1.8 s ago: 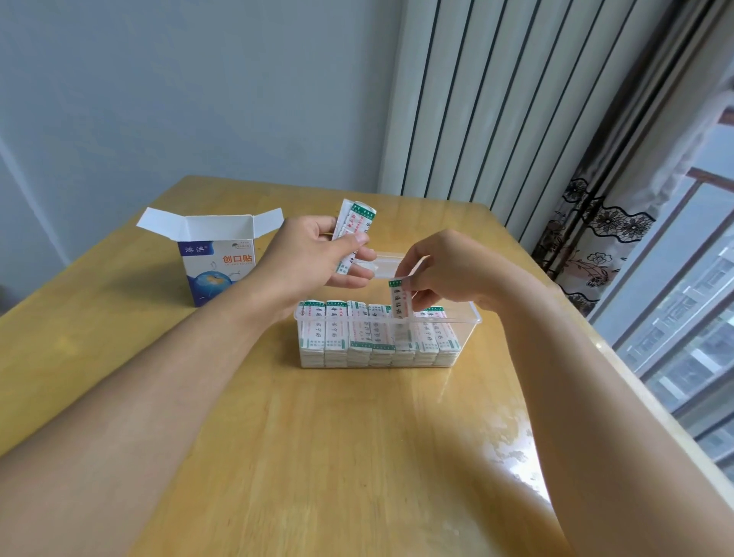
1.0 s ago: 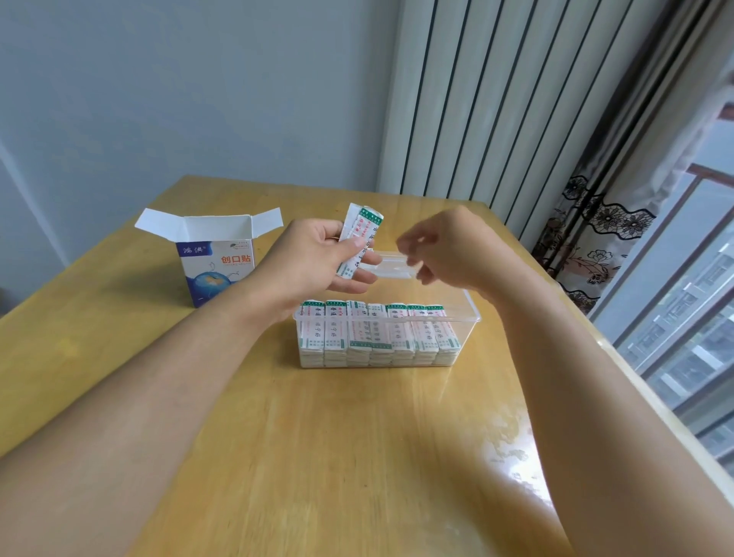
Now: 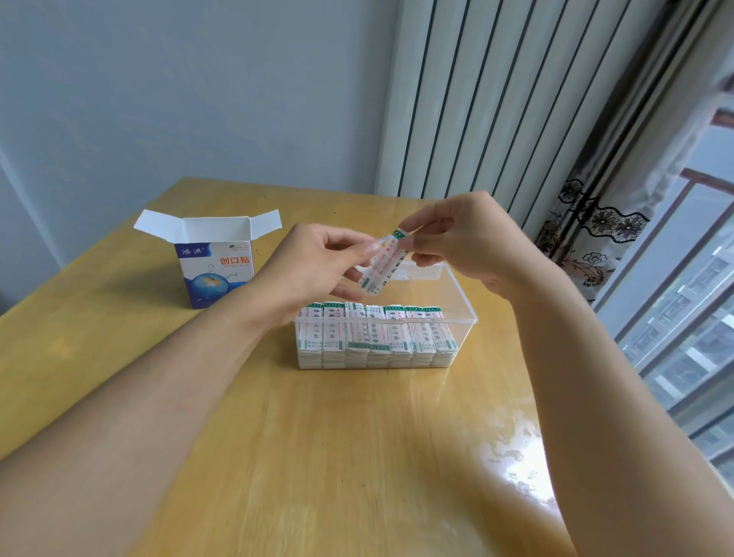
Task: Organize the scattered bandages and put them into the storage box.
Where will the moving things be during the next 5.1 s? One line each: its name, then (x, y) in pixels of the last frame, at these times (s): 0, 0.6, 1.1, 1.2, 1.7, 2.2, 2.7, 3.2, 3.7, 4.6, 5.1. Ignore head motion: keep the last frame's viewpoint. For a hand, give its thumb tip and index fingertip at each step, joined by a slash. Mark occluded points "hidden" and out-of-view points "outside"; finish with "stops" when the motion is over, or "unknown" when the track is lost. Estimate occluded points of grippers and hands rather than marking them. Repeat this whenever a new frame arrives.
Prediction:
white and green wrapped bandage: (384, 262) (422, 319) (420, 329) stops
white and green wrapped bandage: hidden (375, 245) (377, 244) (378, 245) (396, 259) (439, 313) (441, 322) (439, 325) stops
left hand: (377, 243)/(383, 243) (378, 243)/(377, 241) (379, 243)/(379, 240) (380, 245)/(379, 241) (384, 247)/(382, 246) (379, 244)/(378, 247) (380, 249)/(379, 250) (380, 250)/(380, 250) (382, 250)/(380, 251) (380, 251)/(380, 251) (351, 234)/(358, 225)
right hand: (404, 248)/(405, 238) (424, 297)/(418, 295) (421, 301)/(421, 289) (430, 289)/(422, 283) (422, 241)/(414, 237) (436, 289)/(429, 282) (426, 302)/(434, 276) (420, 302)/(434, 265) (415, 309)/(407, 283) (411, 305)/(418, 280) (384, 283)/(386, 276)

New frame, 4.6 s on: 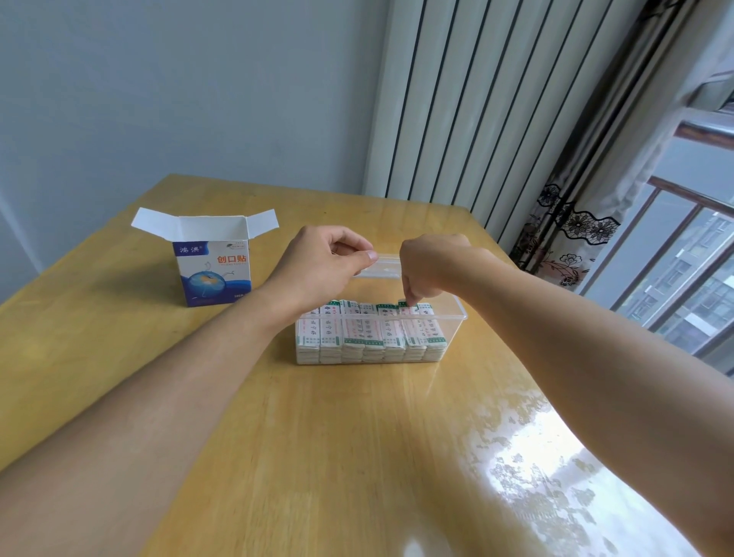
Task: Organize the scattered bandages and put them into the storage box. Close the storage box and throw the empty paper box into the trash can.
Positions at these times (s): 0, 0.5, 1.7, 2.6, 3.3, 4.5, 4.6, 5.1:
clear plastic storage box with hinged lid: (377, 318) (377, 318) (377, 318) (373, 287) (387, 312) (376, 265) (382, 264) (382, 264)
blue and white paper bandage box: (212, 262) (212, 262) (212, 262) (212, 262) (212, 262) (212, 262) (212, 262) (202, 273)
left hand: (376, 251)/(376, 251) (348, 234)/(355, 226) (334, 217)/(337, 219) (333, 211)/(297, 214) (360, 289)/(343, 257) (186, 238)/(145, 248) (216, 250)/(151, 234) (218, 269)/(200, 214)
right hand: (403, 303)/(410, 279) (378, 282)/(379, 275) (368, 289)/(366, 295) (421, 251)/(422, 241) (434, 295)/(428, 270) (364, 270)/(377, 231) (354, 243)/(373, 226) (247, 232)/(240, 232)

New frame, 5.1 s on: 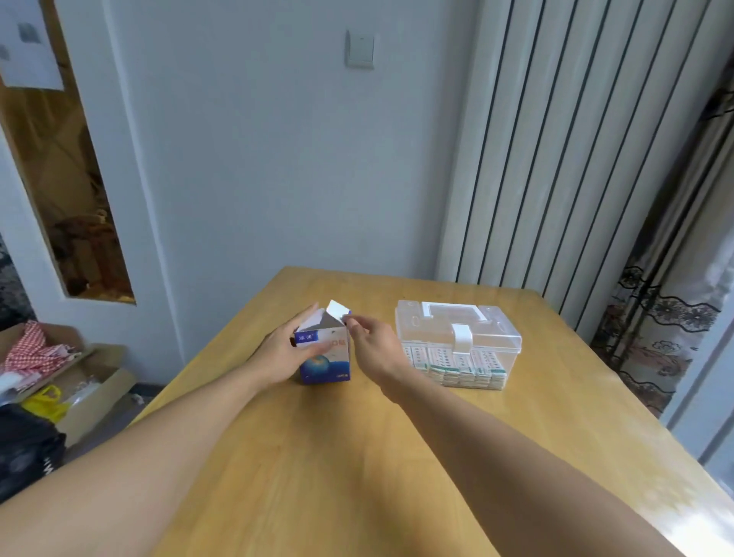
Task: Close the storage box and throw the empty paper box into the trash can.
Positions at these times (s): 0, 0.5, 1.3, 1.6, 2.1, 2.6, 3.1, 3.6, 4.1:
blue and white paper bandage box: (322, 348) (330, 356) (335, 358) (334, 359) (339, 356) (485, 288) outside outside outside
left hand: (330, 345)/(320, 303) (317, 327)/(318, 322) (318, 313)/(332, 332) (316, 318)/(328, 334) (314, 310)/(327, 322) (486, 249)/(475, 255) outside outside outside
right hand: (354, 318)/(347, 317) (336, 334)/(367, 285) (339, 321)/(339, 319) (337, 329)/(339, 323) (341, 349)/(356, 322) (489, 284)/(519, 261) outside outside outside

